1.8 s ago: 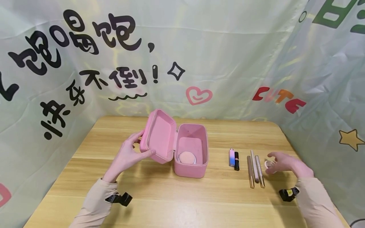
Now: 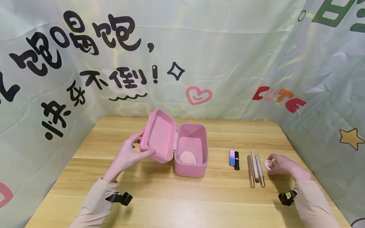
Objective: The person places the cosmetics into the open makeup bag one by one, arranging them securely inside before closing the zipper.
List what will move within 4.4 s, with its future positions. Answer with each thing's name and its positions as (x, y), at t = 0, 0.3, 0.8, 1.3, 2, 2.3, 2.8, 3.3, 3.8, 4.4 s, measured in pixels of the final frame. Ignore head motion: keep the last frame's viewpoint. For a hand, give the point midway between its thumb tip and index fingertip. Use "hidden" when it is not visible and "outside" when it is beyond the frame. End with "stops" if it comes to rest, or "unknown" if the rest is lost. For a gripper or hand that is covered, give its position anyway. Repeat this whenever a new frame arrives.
small round cream makeup compact: (271, 165) (271, 165) (268, 163) (264, 156) (252, 147) (244, 143) (225, 131) (204, 126) (188, 132) (181, 136)
right hand: (274, 168) (273, 168) (272, 166) (266, 160) (253, 150) (245, 145) (225, 133) (205, 128) (192, 135) (188, 140)

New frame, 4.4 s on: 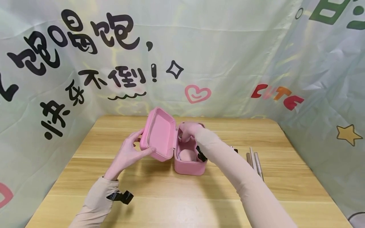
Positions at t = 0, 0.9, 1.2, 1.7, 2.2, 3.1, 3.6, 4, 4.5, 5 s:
right hand: (187, 139) (187, 140) (187, 140) (188, 139) (185, 130) (258, 157) (258, 175) (257, 177) stops

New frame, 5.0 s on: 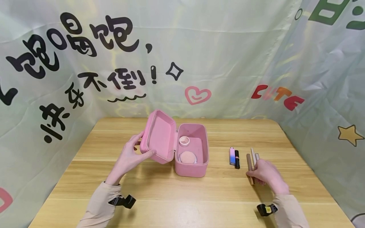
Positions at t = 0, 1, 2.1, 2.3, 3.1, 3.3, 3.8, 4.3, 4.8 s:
brown eyebrow pencil with gold cap: (250, 169) (249, 162) (242, 147) (242, 146) (239, 138) (231, 133) (209, 128) (200, 131) (200, 136)
right hand: (255, 178) (255, 172) (249, 152) (250, 151) (245, 136) (238, 130) (214, 123) (201, 126) (203, 131)

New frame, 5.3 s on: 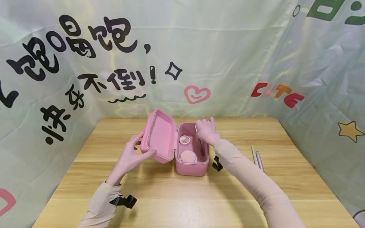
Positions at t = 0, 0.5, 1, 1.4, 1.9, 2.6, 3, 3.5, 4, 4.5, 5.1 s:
brown eyebrow pencil with gold cap: (200, 141) (202, 151) (202, 152) (203, 152) (203, 152) (202, 149) stops
right hand: (202, 133) (201, 134) (201, 136) (203, 139) (203, 139) (198, 136) (218, 129) (256, 139) (274, 154) (269, 164) (261, 165)

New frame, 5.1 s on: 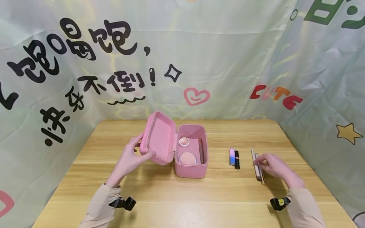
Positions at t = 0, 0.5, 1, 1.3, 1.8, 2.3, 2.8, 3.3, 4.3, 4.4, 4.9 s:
pale pink makeup brush: (255, 165) (253, 164) (252, 164) (251, 165) (250, 164) (250, 158) (250, 144) (236, 140) (200, 136) (199, 138) (198, 147)
silver cosmetic pen with gold cap: (261, 172) (261, 172) (261, 172) (261, 172) (261, 172) (261, 172) (261, 172) (260, 171) (246, 179) (245, 179) (243, 158)
right hand: (260, 167) (257, 168) (255, 167) (254, 167) (253, 166) (251, 157) (253, 145) (238, 138) (202, 133) (201, 136) (200, 140)

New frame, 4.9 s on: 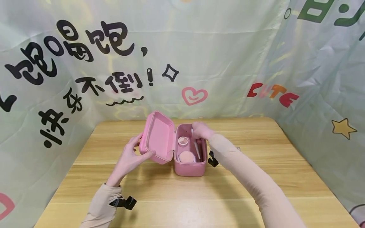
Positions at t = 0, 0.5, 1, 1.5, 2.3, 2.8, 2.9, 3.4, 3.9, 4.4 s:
silver cosmetic pen with gold cap: (239, 150) (239, 150) (239, 150) (239, 150) (239, 150) (239, 161) (239, 161) (239, 161) (240, 160) (243, 152)
right hand: (198, 138) (199, 139) (199, 139) (199, 132) (247, 153) (247, 167) (247, 167) (245, 169) (245, 168) (250, 157)

